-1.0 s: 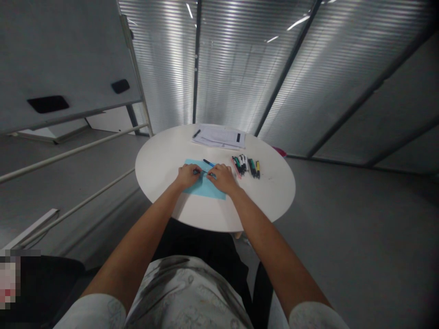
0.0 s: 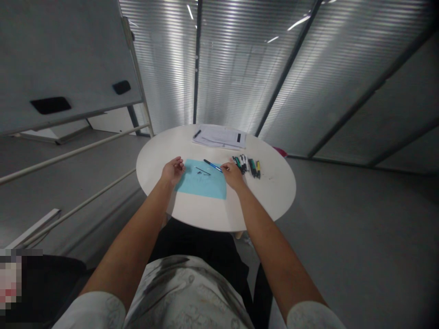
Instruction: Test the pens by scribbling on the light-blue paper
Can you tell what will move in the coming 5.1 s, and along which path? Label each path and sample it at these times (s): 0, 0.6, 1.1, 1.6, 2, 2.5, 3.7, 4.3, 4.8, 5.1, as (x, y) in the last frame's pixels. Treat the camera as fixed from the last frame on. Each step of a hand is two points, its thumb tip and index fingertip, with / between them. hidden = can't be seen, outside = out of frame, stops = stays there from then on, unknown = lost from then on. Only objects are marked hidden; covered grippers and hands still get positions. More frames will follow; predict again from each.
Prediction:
blue pen with black grip: (215, 166) (214, 166) (218, 167) (221, 161) (211, 169) stops
small pen tip cone: (199, 173) (199, 173) (199, 173) (199, 173) (199, 173) (199, 173) (195, 169) stops
left hand: (181, 163)/(179, 157) (182, 162)/(181, 158) (184, 160)/(182, 158) (184, 162)/(183, 159) (185, 163)/(183, 159) (185, 163)/(183, 159) (196, 169)/(198, 167) (202, 171)/(202, 171) (198, 164)/(199, 166) (198, 168)/(198, 170)
right hand: (223, 168)/(220, 169) (217, 170)/(213, 168) (218, 169)/(217, 169) (224, 165)/(224, 157) (212, 171)/(212, 166) (212, 172)/(212, 170) (210, 170)/(209, 167) (207, 171)/(204, 169) (211, 170)/(208, 164) (213, 171)/(207, 165)

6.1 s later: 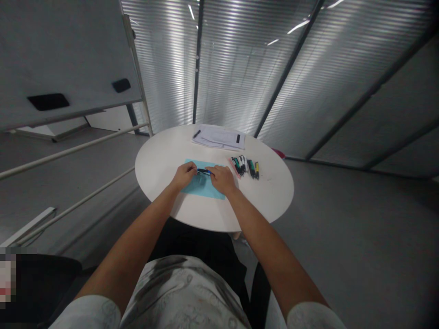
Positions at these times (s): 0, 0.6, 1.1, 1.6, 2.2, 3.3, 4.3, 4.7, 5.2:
blue pen with black grip: (208, 172) (208, 171) (208, 171) (208, 171) (221, 161) (210, 173) stops
thin ink refill: (203, 172) (203, 172) (203, 172) (203, 172) (203, 172) (202, 172) (196, 161) (195, 163) (192, 161)
right hand: (212, 174)/(205, 168) (208, 173)/(206, 168) (206, 173)/(205, 168) (206, 172)/(205, 169) (219, 163)/(218, 158) (210, 174)/(206, 172) (211, 170)/(208, 166) (208, 171)/(203, 167) (205, 172)/(205, 166)

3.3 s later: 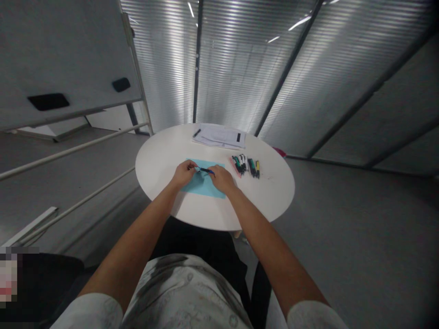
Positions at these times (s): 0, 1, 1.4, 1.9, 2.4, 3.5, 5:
thin ink refill: (202, 171) (196, 160) (195, 162) (192, 161) (191, 160) (192, 161) hidden
left hand: (195, 170)/(197, 167) (197, 168)/(200, 169) (198, 166)/(199, 172) (196, 162)/(197, 165) (194, 161)/(196, 164) (195, 162)/(196, 166) (200, 177)/(204, 175)
right hand: (210, 174)/(207, 171) (212, 169)/(208, 165) (208, 170)/(203, 166) (206, 171)/(206, 165) (207, 170)/(203, 162) (205, 172)/(201, 163) (209, 170)/(206, 164)

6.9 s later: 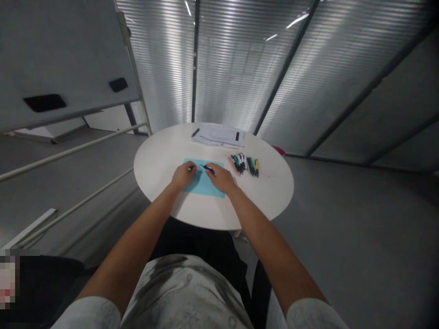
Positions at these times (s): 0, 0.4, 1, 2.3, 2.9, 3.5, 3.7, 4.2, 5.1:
left hand: (195, 168)/(197, 169) (195, 165)/(196, 165) (194, 165)/(196, 166) (194, 166)/(196, 167) (197, 169)/(198, 170) (198, 167)/(199, 170) (197, 169)/(197, 170) (186, 170)/(189, 162) (193, 167)/(195, 167)

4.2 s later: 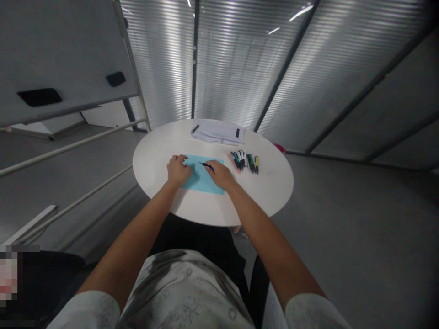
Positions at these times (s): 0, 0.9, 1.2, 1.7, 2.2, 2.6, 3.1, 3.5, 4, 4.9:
small pen tip cone: hidden hidden hidden (192, 162) (196, 163) (199, 164) stops
left hand: (185, 167)/(188, 159) (192, 163)/(194, 163) (194, 164)/(194, 167) (194, 165)/(194, 161) (196, 164)/(194, 163) (198, 165)/(196, 164) (199, 167)/(198, 166) (198, 165)/(196, 164) (200, 169)/(199, 167) (200, 169)/(198, 168)

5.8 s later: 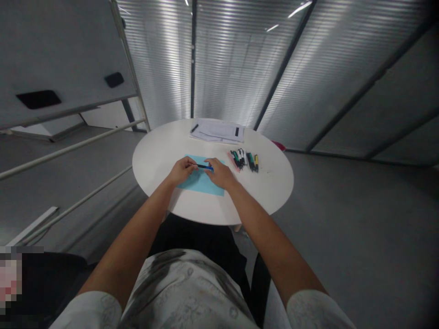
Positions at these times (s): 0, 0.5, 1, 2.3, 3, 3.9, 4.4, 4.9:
blue pen with black grip: (207, 167) (207, 167) (207, 168) (205, 164) (210, 161) (226, 153) (225, 159) (224, 162)
small pen tip cone: (196, 165) (195, 165) (196, 166) (193, 163) (196, 164) (209, 151) (213, 167) (215, 172)
right hand: (206, 170)/(203, 163) (207, 168)/(206, 164) (206, 170)/(208, 165) (211, 165)/(212, 164) (222, 150)/(218, 156) (241, 146)/(231, 154) (222, 154)/(218, 160) (219, 162)/(217, 169)

